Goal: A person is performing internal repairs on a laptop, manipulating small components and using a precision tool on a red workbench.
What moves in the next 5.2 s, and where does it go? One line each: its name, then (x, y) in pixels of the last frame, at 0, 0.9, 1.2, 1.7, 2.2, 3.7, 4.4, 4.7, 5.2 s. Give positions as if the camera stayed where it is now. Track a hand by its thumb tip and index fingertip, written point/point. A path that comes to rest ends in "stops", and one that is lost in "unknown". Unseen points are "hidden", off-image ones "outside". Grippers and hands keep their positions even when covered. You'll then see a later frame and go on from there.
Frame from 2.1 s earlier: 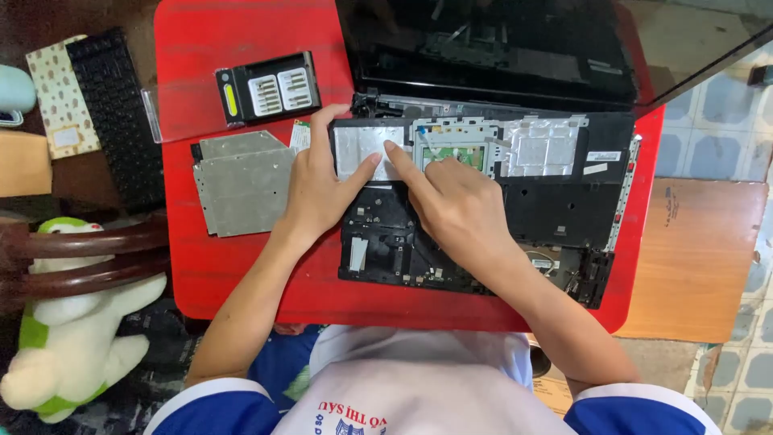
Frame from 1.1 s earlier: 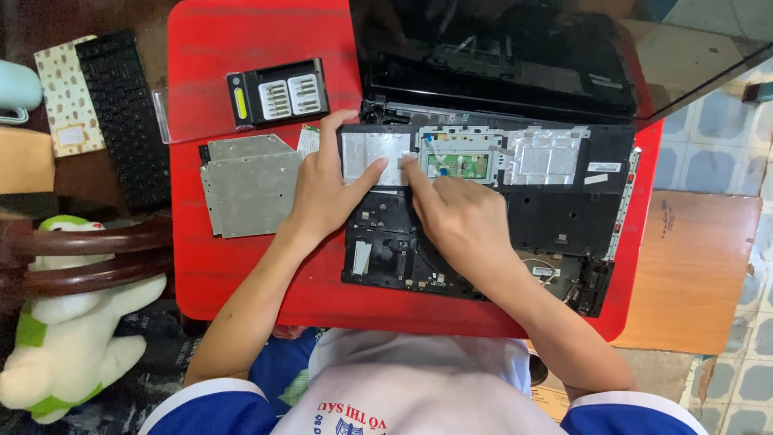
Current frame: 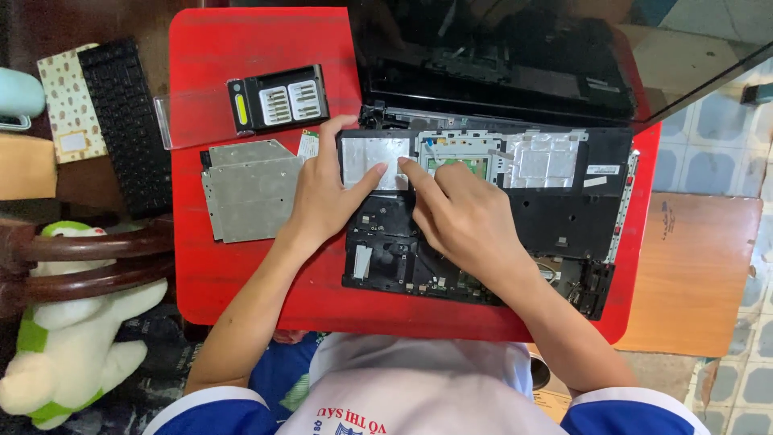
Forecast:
right hand: (419, 186)/(406, 165) (423, 184)/(410, 172) (428, 189)/(418, 183) (431, 193)/(416, 182) (428, 199)/(413, 177) (424, 195)/(416, 183) (424, 202)/(415, 180) (415, 214)/(417, 176) (421, 206)/(420, 182)

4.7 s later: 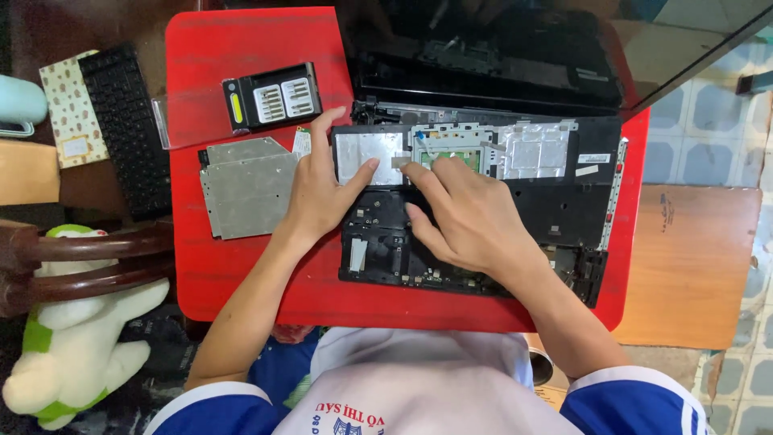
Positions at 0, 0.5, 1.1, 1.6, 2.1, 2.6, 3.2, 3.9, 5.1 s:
right hand: (406, 205)/(407, 168) (412, 197)/(410, 174) (424, 191)/(411, 174) (422, 188)/(416, 178) (425, 185)/(417, 169) (423, 191)/(409, 176) (426, 180)/(416, 170) (429, 187)/(417, 165) (421, 196)/(418, 172)

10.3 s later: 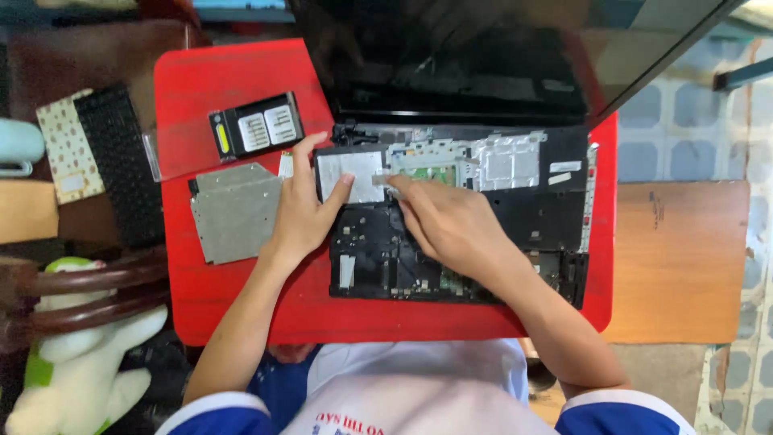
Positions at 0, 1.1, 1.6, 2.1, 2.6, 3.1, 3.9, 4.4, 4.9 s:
left hand: (349, 178)/(327, 132) (353, 182)/(329, 135) (348, 181)/(326, 134) (350, 183)/(330, 137) (345, 188)/(328, 147) (345, 178)/(328, 141) (343, 177)/(326, 144) (334, 185)/(324, 155) (334, 188)/(329, 163)
right hand: (402, 202)/(388, 182) (405, 192)/(397, 174) (395, 204)/(390, 177) (402, 199)/(390, 183) (401, 205)/(388, 194) (409, 209)/(392, 191) (412, 210)/(400, 200) (408, 208)/(408, 195) (434, 224)/(417, 229)

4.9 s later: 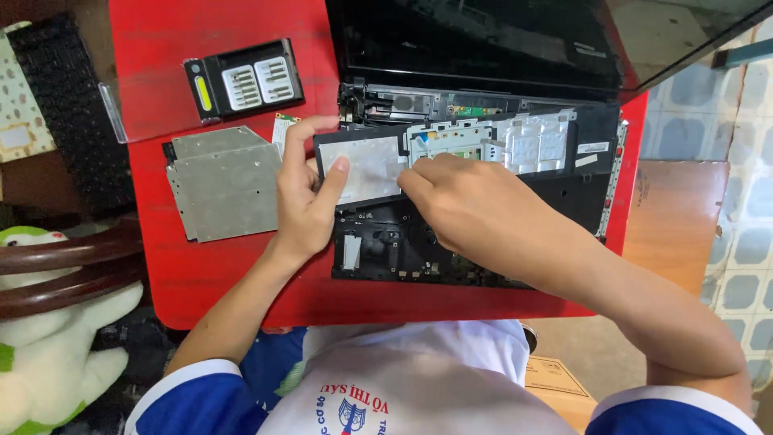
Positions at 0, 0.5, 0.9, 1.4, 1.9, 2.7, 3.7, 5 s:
black laptop palm rest panel with touchpad board and foil: (471, 149) (472, 151) (463, 141) (479, 130) stops
silver precision screwdriver: hidden hidden (608, 115) (567, 125) (537, 118) (506, 110) hidden hidden
left hand: (344, 156)/(338, 126) (345, 158)/(336, 127) (339, 141)/(303, 90) (348, 126)/(296, 51) (326, 93)/(318, 66) (332, 102)/(325, 73) (334, 100)/(326, 72) (336, 101)/(324, 66)
right hand: (455, 203)/(438, 209) (414, 176)/(436, 194) (599, 93)/(596, 82) (536, 113)/(548, 110) (520, 108)/(520, 104) (498, 116)/(498, 102) (498, 107)/(499, 98) (508, 111)/(501, 81)

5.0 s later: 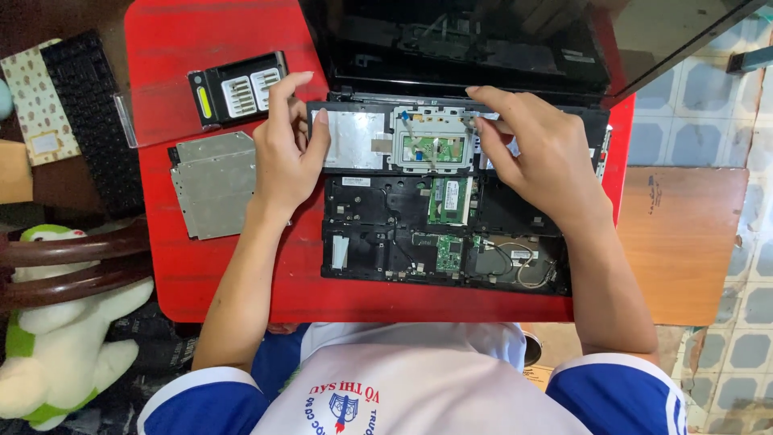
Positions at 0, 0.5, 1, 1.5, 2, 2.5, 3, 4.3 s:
right hand: (483, 119)/(473, 91) (484, 132)/(468, 96) (486, 131)/(468, 106) (485, 131)/(468, 104) (484, 128)/(470, 102) (487, 132)/(467, 103) (490, 136)/(469, 105) (484, 127)/(467, 99)

